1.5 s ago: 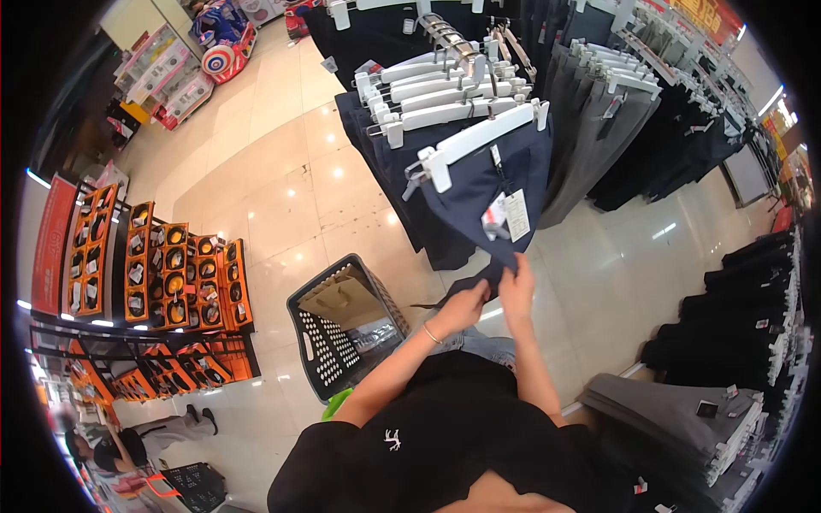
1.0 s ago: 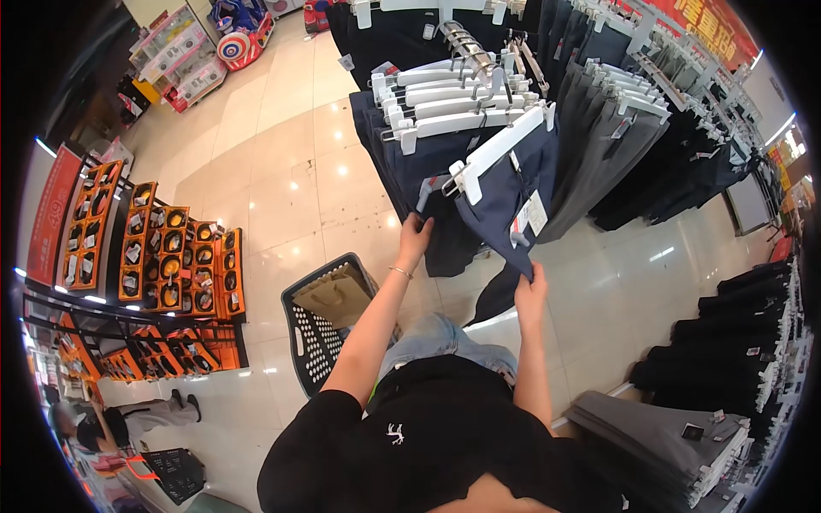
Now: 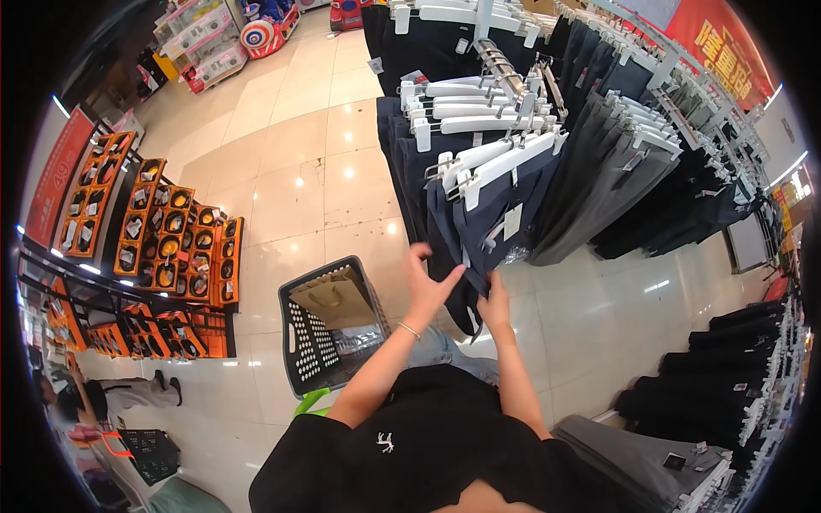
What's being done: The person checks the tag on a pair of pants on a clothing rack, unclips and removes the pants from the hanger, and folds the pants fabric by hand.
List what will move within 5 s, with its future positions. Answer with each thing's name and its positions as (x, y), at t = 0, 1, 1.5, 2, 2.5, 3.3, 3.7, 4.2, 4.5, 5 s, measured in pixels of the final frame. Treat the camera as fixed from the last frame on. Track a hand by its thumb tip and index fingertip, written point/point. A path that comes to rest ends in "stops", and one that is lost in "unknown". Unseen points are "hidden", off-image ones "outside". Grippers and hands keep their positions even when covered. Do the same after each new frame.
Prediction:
left hand: (460, 267)/(430, 252) (499, 276)/(494, 260) (493, 278)/(485, 256) (432, 209)/(414, 199) (483, 260)/(477, 251) (415, 202)/(394, 181) (436, 211)/(426, 206) (464, 262)/(462, 253) (453, 262)/(456, 244) (428, 194)/(412, 185)
right hand: (485, 289)/(487, 276) (488, 284)/(499, 271) (486, 271)/(503, 254) (482, 272)/(489, 255) (470, 277)/(487, 254) (476, 280)/(483, 259) (473, 278)/(480, 258) (451, 269)/(464, 249) (458, 268)/(469, 254) (464, 274)/(478, 258)

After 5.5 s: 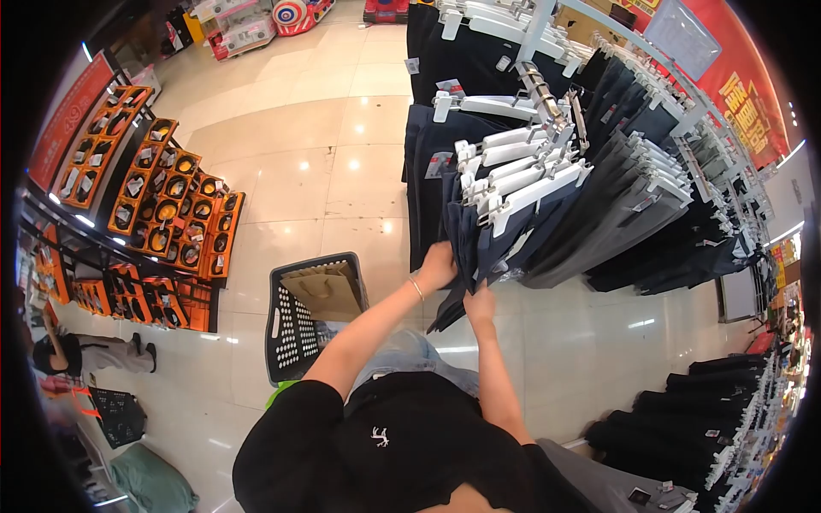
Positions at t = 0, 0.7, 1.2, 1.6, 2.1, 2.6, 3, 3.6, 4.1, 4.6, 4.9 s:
bunch of navy trousers on white clip hangers: (500, 228) (492, 225) (496, 229) (496, 219) (492, 230) (491, 228) (488, 234) (484, 231) (492, 233) (497, 232) (489, 237)
left hand: (457, 255)/(457, 251) (455, 283)/(452, 285) (472, 277)/(463, 229) (480, 294)/(462, 248) (426, 206)/(404, 182) (451, 229)/(454, 221) (450, 243)/(452, 241) (451, 248)/(454, 247) (450, 226)/(436, 201) (438, 204)/(439, 189) (397, 182)/(404, 167)
right hand: (468, 290)/(480, 279) (459, 276)/(468, 270) (471, 289)/(477, 294) (456, 266)/(461, 259) (474, 282)/(477, 278) (465, 286)/(469, 277) (460, 282)/(465, 273) (450, 273)/(455, 277) (478, 294)/(484, 297) (480, 299)/(488, 298) (483, 294)/(493, 292)

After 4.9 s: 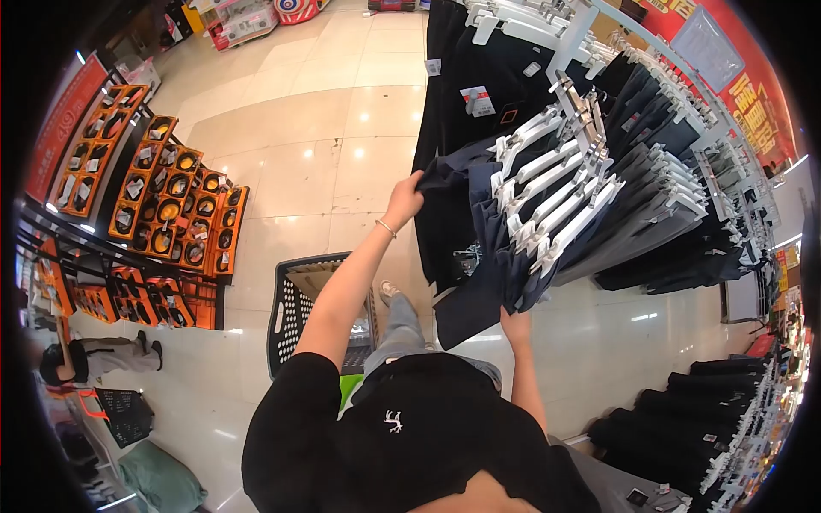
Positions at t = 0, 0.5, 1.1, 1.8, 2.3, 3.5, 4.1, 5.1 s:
bunch of navy trousers on white clip hangers: (511, 250) (506, 243) (504, 249) (516, 247) (516, 241) (505, 243) (499, 242) (477, 248)
left hand: (417, 191)/(424, 174) (473, 250)/(478, 244) (422, 200)/(426, 190) (488, 151)/(489, 144) (466, 140)/(468, 129) (461, 237)/(456, 232) (464, 240)/(461, 247) (442, 317)/(439, 312)
right hand: (501, 306)/(511, 303) (480, 292)/(487, 288) (495, 306)/(501, 308) (479, 316)/(490, 324) (490, 305)/(497, 307) (482, 294)/(493, 297) (434, 285)/(460, 279) (447, 319)/(450, 320)

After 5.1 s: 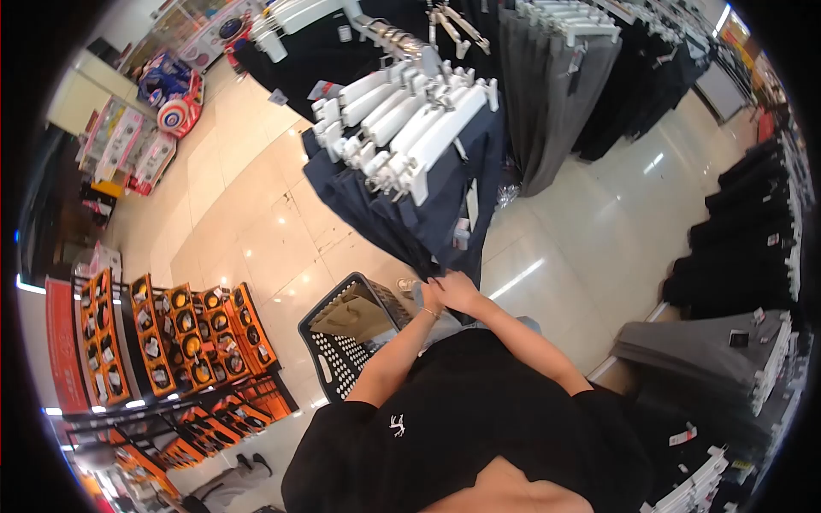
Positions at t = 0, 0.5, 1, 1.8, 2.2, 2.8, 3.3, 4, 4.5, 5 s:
bunch of navy trousers on white clip hangers: (430, 205) (434, 209) (450, 215) (482, 223) (497, 198) (430, 202) (450, 218) (464, 212) (459, 218) (449, 225)
left hand: (449, 282)/(444, 280) (467, 260)/(473, 258) (468, 271)/(476, 270) (464, 269)/(471, 267) (469, 245)/(456, 236) (441, 246)/(459, 242) (462, 287)/(475, 281) (463, 272)/(476, 259) (464, 287)/(475, 271) (474, 264)/(486, 243)
right hand: (432, 285)/(439, 284) (492, 275)/(457, 295) (521, 281)/(510, 272) (647, 299)/(641, 269) (603, 248)/(618, 229) (423, 283)/(436, 239) (399, 307)/(406, 271) (438, 299)/(439, 284) (419, 318)/(423, 316) (566, 259)/(557, 254)

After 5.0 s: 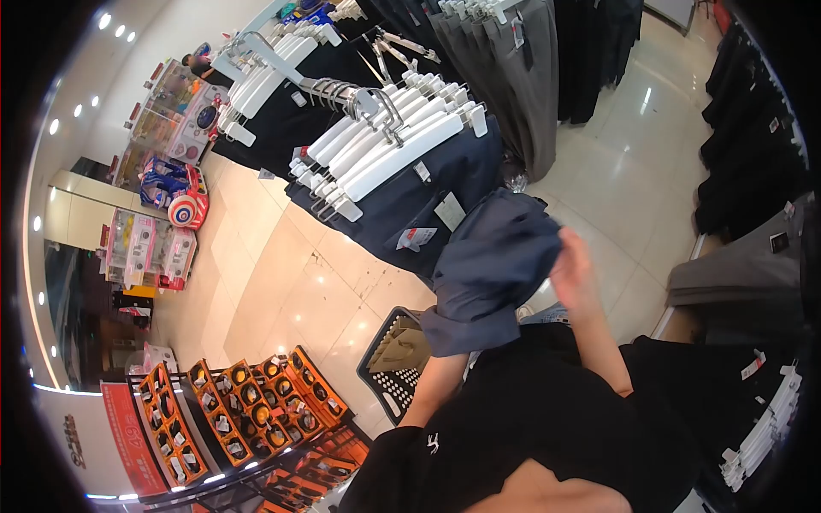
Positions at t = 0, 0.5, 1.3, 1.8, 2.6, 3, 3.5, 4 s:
bunch of navy trousers on white clip hangers: (449, 237) (457, 234) (470, 228) (469, 232) (479, 240) (473, 241) (472, 238) (476, 245)
right hand: (567, 230)/(557, 228) (511, 281)/(510, 255) (570, 260)/(566, 261) (553, 234)/(556, 222) (576, 229)/(554, 214) (545, 221)/(550, 203) (531, 241)/(533, 236) (612, 237)/(585, 220)

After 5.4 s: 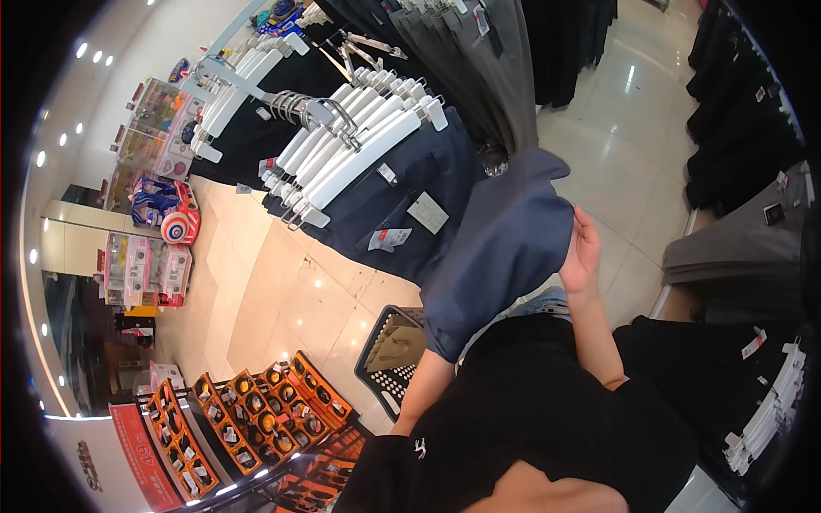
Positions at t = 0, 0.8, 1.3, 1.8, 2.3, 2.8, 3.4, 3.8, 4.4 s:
left hand: (505, 264)/(499, 237) (509, 263)/(503, 237) (511, 265)/(506, 239) (523, 273)/(519, 247) (535, 282)/(532, 256) (540, 282)/(538, 257) (538, 252)/(524, 247) (539, 265)/(534, 256) (518, 268)/(517, 245)
right hand: (580, 209)/(556, 200) (585, 215)/(581, 227) (542, 230)/(526, 243) (526, 269)/(518, 227) (521, 227)/(547, 203) (527, 234)/(530, 234) (597, 214)/(594, 210) (526, 236)/(518, 246) (576, 238)/(563, 215)

